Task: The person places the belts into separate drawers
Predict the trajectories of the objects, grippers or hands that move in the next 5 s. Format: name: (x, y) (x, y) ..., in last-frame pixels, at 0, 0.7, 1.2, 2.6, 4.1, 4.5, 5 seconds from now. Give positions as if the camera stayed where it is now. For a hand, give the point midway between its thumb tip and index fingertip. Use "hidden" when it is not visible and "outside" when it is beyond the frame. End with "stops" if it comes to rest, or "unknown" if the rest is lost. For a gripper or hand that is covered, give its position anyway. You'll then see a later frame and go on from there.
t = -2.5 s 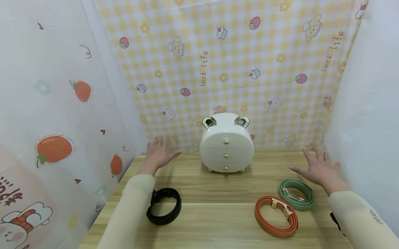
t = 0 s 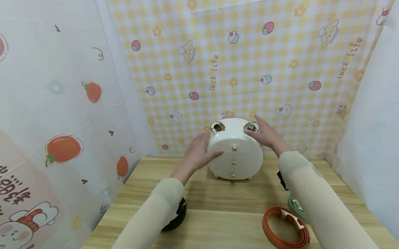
white top drawer with gold knob: (234, 147) (234, 147) (234, 147) (234, 147) (235, 152) (235, 155) (235, 159)
left hand: (213, 140) (222, 152) (227, 157) (233, 149) (236, 158) (236, 162) (237, 168)

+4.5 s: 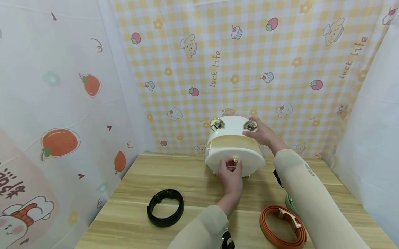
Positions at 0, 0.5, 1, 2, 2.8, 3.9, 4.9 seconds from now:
left hand: (237, 161) (237, 166) (237, 169) (230, 170) (202, 163) (164, 176) (154, 206)

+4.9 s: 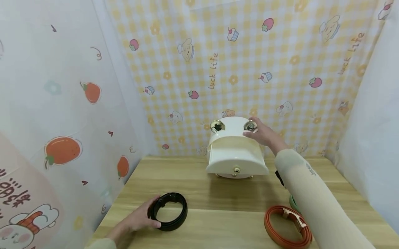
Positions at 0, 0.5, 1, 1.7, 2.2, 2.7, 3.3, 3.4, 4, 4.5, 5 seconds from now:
coiled black belt: (169, 211) (169, 212) (168, 209) (168, 204) (168, 197) (172, 181) (185, 153) (189, 150) (207, 141) (216, 142) (225, 144)
left hand: (156, 209) (157, 213) (160, 211) (159, 206) (158, 199) (161, 182) (174, 155) (178, 151) (197, 142) (209, 143) (215, 143)

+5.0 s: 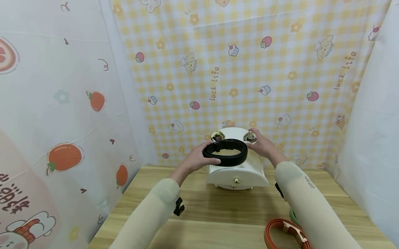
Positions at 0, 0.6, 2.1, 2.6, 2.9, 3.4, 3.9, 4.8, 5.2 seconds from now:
coiled black belt: (225, 153) (229, 157) (237, 159) stops
left hand: (215, 151) (219, 153) (228, 158) (225, 155) (223, 154) (222, 152) (221, 153) (224, 175) (232, 185)

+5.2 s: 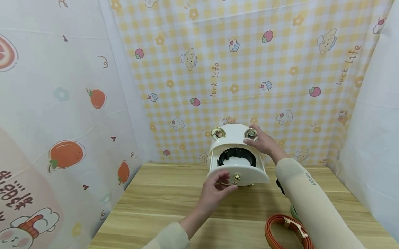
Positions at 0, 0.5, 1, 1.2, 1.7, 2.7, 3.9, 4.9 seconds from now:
white top drawer with gold knob: (238, 167) (238, 167) (237, 168) (237, 167) (237, 163) (236, 156) (235, 152) (235, 152)
left hand: (232, 182) (237, 183) (238, 180) (238, 178) (237, 172) (237, 163) (236, 155) (235, 156)

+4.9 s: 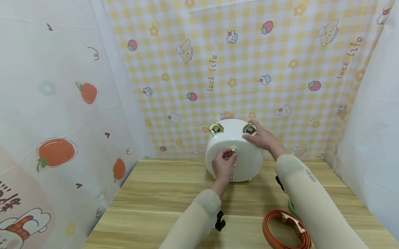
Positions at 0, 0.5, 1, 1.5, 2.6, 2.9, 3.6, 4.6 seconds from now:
left hand: (233, 152) (226, 155) (228, 157) (229, 164) (214, 148) (211, 135) (215, 126) (217, 126)

